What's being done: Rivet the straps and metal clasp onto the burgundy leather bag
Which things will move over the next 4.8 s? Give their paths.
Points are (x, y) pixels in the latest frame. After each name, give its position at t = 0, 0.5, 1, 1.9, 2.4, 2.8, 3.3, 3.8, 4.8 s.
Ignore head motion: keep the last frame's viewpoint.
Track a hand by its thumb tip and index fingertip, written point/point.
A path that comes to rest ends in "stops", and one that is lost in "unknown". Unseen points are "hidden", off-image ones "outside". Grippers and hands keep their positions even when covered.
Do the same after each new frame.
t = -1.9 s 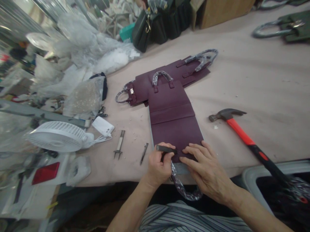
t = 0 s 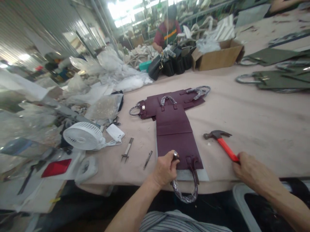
red and black claw hammer: (232, 155) (239, 153) (208, 170) (231, 158) stops
flat dark metal punch: (175, 156) (177, 153) (175, 156) (175, 158) (169, 158) (168, 158) (171, 157) (174, 157) (173, 146)
left hand: (176, 160)/(179, 156) (176, 160)/(179, 157) (176, 160)/(179, 156) (176, 160)/(179, 158) (173, 158)/(176, 157) (172, 159)/(175, 157) (175, 157)/(178, 156) (178, 158)/(182, 157) (177, 152)/(178, 151)
right hand: (235, 158)/(240, 164) (228, 166)/(229, 170) (227, 183)/(236, 190) (188, 166)/(183, 163) (189, 165)/(183, 163) (190, 166)/(182, 163) (190, 165)/(182, 163) (190, 166)/(182, 162) (229, 160)/(227, 157)

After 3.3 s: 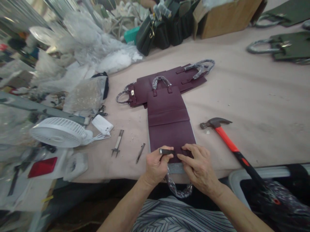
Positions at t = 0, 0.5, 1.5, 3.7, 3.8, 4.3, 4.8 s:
red and black claw hammer: (233, 148) (233, 148) (232, 146) (285, 164) hidden (228, 143) (227, 147)
flat dark metal punch: (166, 152) (170, 153) (168, 140) (176, 150) (176, 148) (177, 152) (141, 132)
left hand: (170, 152)/(174, 150) (173, 153)/(177, 151) (173, 145)/(173, 144) (177, 152)/(179, 150) (177, 152)/(179, 150) (178, 153)/(180, 148) (145, 130)/(148, 131)
right hand: (186, 159)/(177, 156) (186, 159)/(178, 156) (231, 151)/(228, 146) (286, 214)/(279, 208) outside/(298, 221) (228, 146)/(227, 150) (181, 158)/(179, 145)

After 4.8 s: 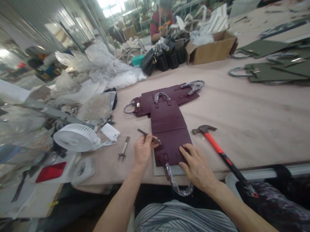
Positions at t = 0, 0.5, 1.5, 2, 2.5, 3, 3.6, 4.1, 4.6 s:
red and black claw hammer: (219, 151) (219, 151) (219, 151) (219, 151) (219, 148) (219, 148) (217, 160) (243, 141) (206, 163)
flat dark metal punch: (148, 135) (137, 144) (136, 147) stops
thin round metal punch: (145, 156) (145, 156) (166, 145) (169, 148) (170, 151) (172, 151) (174, 149) (176, 150) (176, 153)
left hand: (150, 134)/(153, 136) (131, 142)/(133, 143) (171, 146)/(169, 145) (171, 148)/(172, 149) (171, 153)/(176, 154) (173, 153)/(177, 154) (175, 152)/(178, 154) (176, 154)/(179, 155) (175, 155)/(179, 156)
right hand: (182, 161)/(179, 148) (181, 159)/(180, 147) (181, 160)/(179, 148) (181, 160)/(179, 148) (210, 146)/(211, 139) (215, 148)/(218, 149) (205, 147)/(207, 153) (227, 160)/(231, 164) (220, 172)/(221, 178)

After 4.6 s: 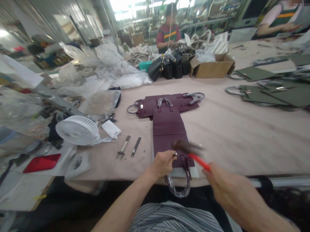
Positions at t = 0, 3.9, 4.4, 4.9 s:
red and black claw hammer: (203, 165) (213, 155) stops
thin round metal punch: (175, 155) (145, 141) stops
burgundy leather bag panel with metal clasp: (170, 102) (166, 105) (170, 132) (170, 134)
left hand: (174, 156)/(177, 158) (133, 114)/(134, 115) (184, 194)/(190, 181) (184, 196)/(190, 179)

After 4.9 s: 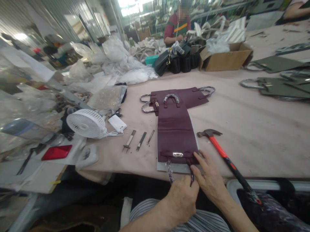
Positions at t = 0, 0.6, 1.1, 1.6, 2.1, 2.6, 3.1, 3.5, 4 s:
two-pronged silver punch: (129, 140) (129, 140) (129, 140) (131, 134) (132, 133) (145, 142) (152, 151) stops
left hand: (190, 194)/(197, 177) (190, 200)/(195, 193) (138, 137)/(138, 136) (134, 140)/(129, 139) (139, 133)/(137, 135) (154, 150)/(153, 147) (161, 158)/(162, 154) stops
right hand: (194, 164)/(194, 153) (185, 160)/(182, 153) (184, 158)/(184, 151) (183, 159)/(183, 153) (177, 163)/(172, 157) (173, 167)/(168, 161) stops

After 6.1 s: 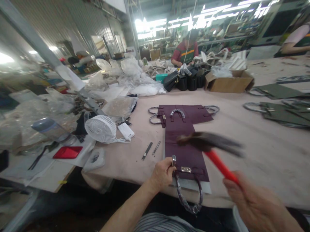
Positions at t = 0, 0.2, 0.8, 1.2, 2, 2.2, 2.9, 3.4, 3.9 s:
red and black claw hammer: (225, 171) (226, 171) (229, 172) (231, 175) (234, 179) stops
two-pronged silver punch: (174, 161) (174, 161) (175, 163) (172, 164) (132, 143) (138, 143) stops
left hand: (173, 167)/(177, 166) (173, 167)/(176, 166) (172, 168)/(176, 166) (173, 168)/(175, 164) (134, 149)/(131, 153) (135, 148)/(132, 148) (146, 153)/(145, 154) (144, 152)/(144, 153) (139, 150)/(132, 153)

